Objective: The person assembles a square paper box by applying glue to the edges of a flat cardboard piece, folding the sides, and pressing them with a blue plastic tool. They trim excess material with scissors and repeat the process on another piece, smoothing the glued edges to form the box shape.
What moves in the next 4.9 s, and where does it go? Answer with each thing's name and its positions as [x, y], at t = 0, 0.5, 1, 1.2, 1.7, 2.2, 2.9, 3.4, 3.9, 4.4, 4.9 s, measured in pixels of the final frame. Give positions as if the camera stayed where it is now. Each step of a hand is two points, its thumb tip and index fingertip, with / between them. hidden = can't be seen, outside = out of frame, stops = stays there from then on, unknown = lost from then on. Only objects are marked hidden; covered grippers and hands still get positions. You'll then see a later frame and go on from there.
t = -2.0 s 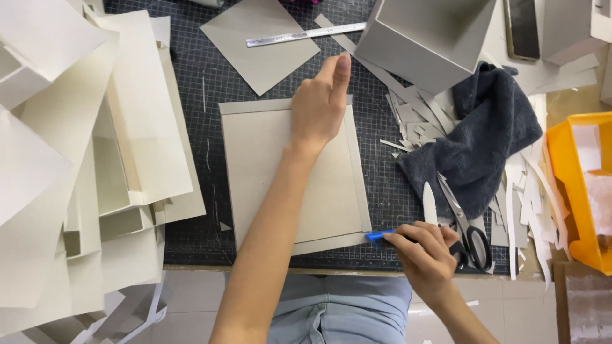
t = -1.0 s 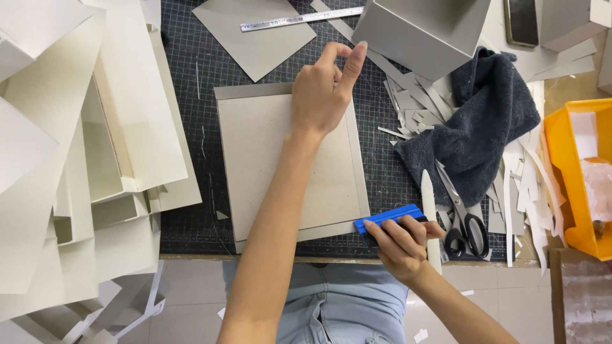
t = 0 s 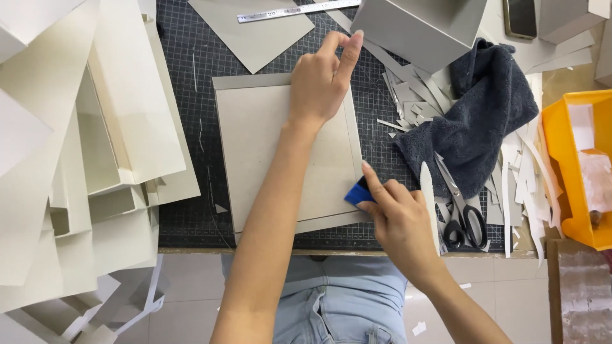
square grey cardboard box piece with flaps: [290, 155] [288, 154] [291, 155] [291, 155] [291, 155] [289, 154] [292, 152] [295, 151] [296, 151] [294, 150] [304, 143]
blue plastic squeegee: [361, 193] [354, 196] [408, 207] [399, 213] [396, 213] [373, 214] [377, 199] [352, 115] [351, 74] [393, 94] [393, 174]
left hand: [359, 42]/[355, 58] [357, 45]/[354, 59] [357, 44]/[357, 55] [356, 43]/[354, 58] [362, 45]/[356, 59] [367, 47]/[356, 54] [352, 42]/[352, 58] [341, 30]/[352, 43] [341, 32]/[350, 40] [339, 35]/[345, 29] [350, 33]/[350, 33]
right hand: [365, 202]/[366, 165] [357, 204]/[361, 169] [402, 222]/[388, 214] [396, 230]/[372, 225] [403, 226]/[371, 218] [367, 232]/[346, 221] [391, 200]/[384, 182] [377, 111]/[357, 107] [349, 64]/[345, 58] [376, 95]/[385, 70] [386, 173]/[395, 151]

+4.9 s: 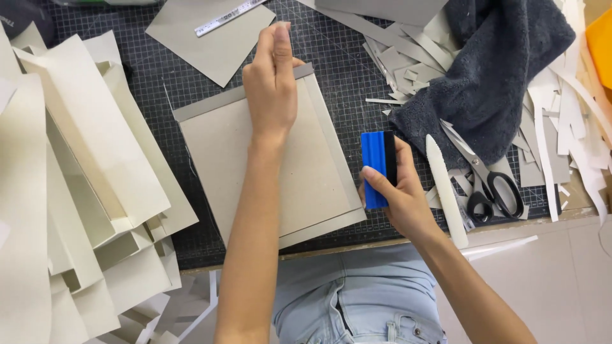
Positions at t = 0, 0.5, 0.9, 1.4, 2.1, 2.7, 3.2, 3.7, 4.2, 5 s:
square grey cardboard box piece with flaps: [271, 161] [269, 161] [266, 163] [265, 162] [261, 165] [259, 163] [257, 164] [261, 166] [263, 167] [264, 172]
blue plastic squeegee: [379, 168] [373, 168] [361, 150] [328, 55] [341, 103] [324, 56] [316, 29] [330, 19] [345, 52] [306, 70]
left hand: [279, 36]/[292, 26] [278, 36]/[294, 30] [285, 39]/[299, 40] [277, 37]/[297, 38] [292, 35]/[298, 32] [284, 31]/[298, 37] [281, 31]/[294, 36] [286, 32]/[293, 36] [271, 27]/[291, 21] [266, 29]/[287, 20]
right hand: [367, 170]/[379, 140] [361, 172]/[377, 141] [349, 154]/[372, 119] [312, 57]/[333, 27] [328, 107]/[348, 74] [309, 62]/[333, 27] [299, 31]/[324, 1] [311, 25]/outside [359, 51]/[345, 39] [316, 67]/[300, 67]

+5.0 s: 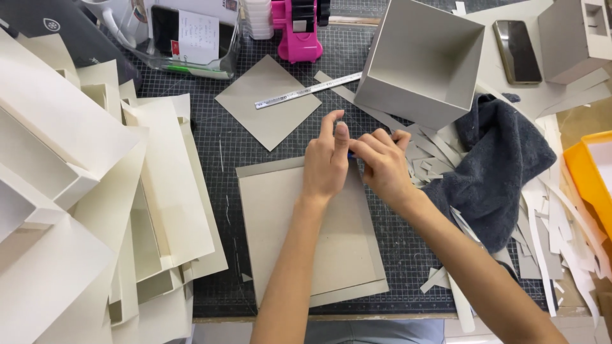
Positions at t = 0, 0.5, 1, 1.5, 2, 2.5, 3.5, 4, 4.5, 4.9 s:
square grey cardboard box piece with flaps: [311, 230] [309, 231] [308, 230] [308, 230] [310, 229] [314, 227] [326, 233] [329, 233] [325, 231] [325, 230]
blue plastic squeegee: [353, 152] [353, 148] [356, 148] [365, 190] [381, 264] [382, 278] [415, 240] stops
black-handled scissors: [486, 250] [486, 250] [486, 250] [486, 250] [486, 250] [486, 250] [499, 277] [424, 298] [417, 290] [418, 291]
left hand: [341, 126]/[346, 115] [335, 131]/[337, 107] [334, 131]/[338, 109] [340, 130]/[343, 109] [345, 136]/[347, 108] [354, 135]/[355, 112] [374, 287]/[372, 285] [376, 286]/[370, 281] stops
right hand: [358, 149]/[346, 148] [345, 156]/[355, 143] [348, 154]/[358, 142] [356, 194]/[364, 183] [377, 264]/[385, 260] [379, 283]/[385, 276] [489, 315]/[512, 294] [419, 326]/[427, 295] [421, 307]/[423, 290] [420, 311]/[421, 288]

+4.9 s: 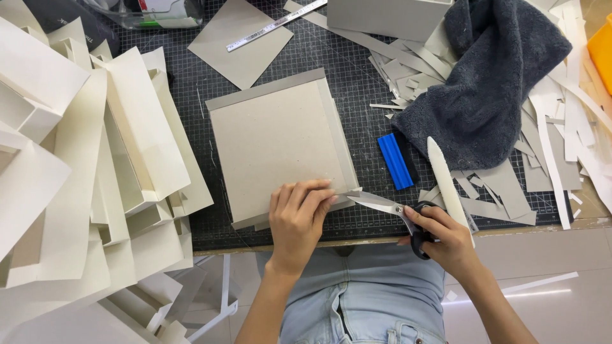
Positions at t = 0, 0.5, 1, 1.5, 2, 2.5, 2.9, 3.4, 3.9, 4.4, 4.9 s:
square grey cardboard box piece with flaps: [282, 148] [281, 149] [280, 149] [279, 154] [275, 158] [277, 156] [277, 154] [292, 158] [275, 154] [301, 157] [335, 179]
black-handled scissors: [402, 211] [404, 210] [417, 199] [284, 179] [269, 172] [264, 174] [247, 126] [419, 142] [439, 168] [454, 225] [451, 272]
left hand: [337, 195]/[332, 196] [336, 195]/[331, 196] [331, 197]/[331, 194] [327, 204]/[333, 195] [321, 204]/[332, 196] [323, 201]/[334, 195] [342, 198]/[339, 190] [256, 95]/[251, 96] [244, 196]/[247, 182] [347, 231]/[341, 217] [381, 241]/[374, 242]
right hand: [408, 233]/[405, 208] [412, 233]/[409, 210] [415, 238]/[417, 195] [328, 160]/[272, 176] [303, 143]/[258, 174] [298, 148]/[250, 174] [296, 143]/[227, 118] [462, 154]/[424, 141] [475, 165]/[433, 170] [443, 267]/[459, 215] [429, 298]/[466, 253]

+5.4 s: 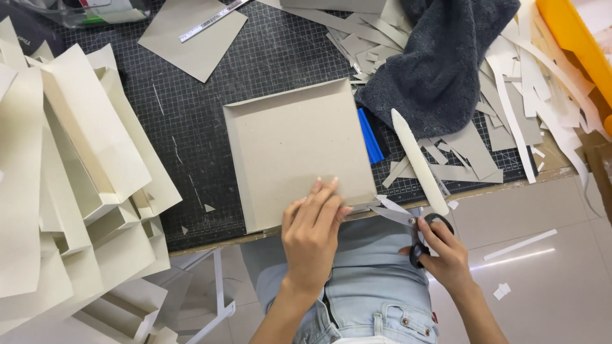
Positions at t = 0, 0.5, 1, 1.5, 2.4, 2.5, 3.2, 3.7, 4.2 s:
square grey cardboard box piece with flaps: [299, 156] [298, 154] [296, 155] [295, 156] [287, 165] [287, 163] [289, 160] [284, 159] [279, 139]
black-handled scissors: [414, 224] [414, 216] [417, 215] [415, 216] [299, 179] [292, 181] [296, 180] [369, 71] [486, 121]
left hand: [348, 205]/[342, 202] [347, 201]/[339, 204] [345, 202]/[338, 203] [345, 202]/[338, 203] [333, 201]/[334, 196] [332, 203]/[335, 194] [333, 198]/[336, 193] [306, 226]/[310, 213] [327, 189]/[349, 161]
right hand: [405, 244]/[419, 220] [407, 239]/[418, 217] [416, 243]/[419, 215] [412, 241]/[417, 217] [349, 167]/[289, 176] [338, 169]/[285, 178] [347, 154]/[289, 174] [418, 115]/[369, 64] [551, 140]/[556, 128]

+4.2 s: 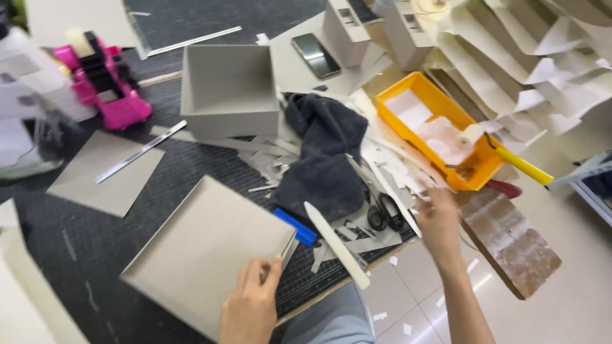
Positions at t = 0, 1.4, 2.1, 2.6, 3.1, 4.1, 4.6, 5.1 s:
square grey cardboard box piece with flaps: [210, 256] [210, 248] [213, 253] [215, 248] [216, 248] [215, 254] [219, 252] [220, 248]
wooden-handled glue brush: hidden [463, 132] [447, 140] [337, 310] [326, 261] [333, 199] [324, 314] [321, 330]
left hand: [264, 291]/[278, 259] [278, 246]/[285, 205] [280, 326]/[253, 307] [272, 317]/[243, 290] [276, 312]/[244, 293] [270, 320]/[243, 298] [269, 298]/[243, 301] [247, 310]/[248, 295]
right hand: [420, 204]/[418, 196] [451, 132]/[451, 135] [471, 164]/[460, 152] [287, 312]/[292, 307] [284, 259]/[285, 261] [304, 206]/[309, 211] [284, 319]/[290, 325] [280, 336]/[286, 337]

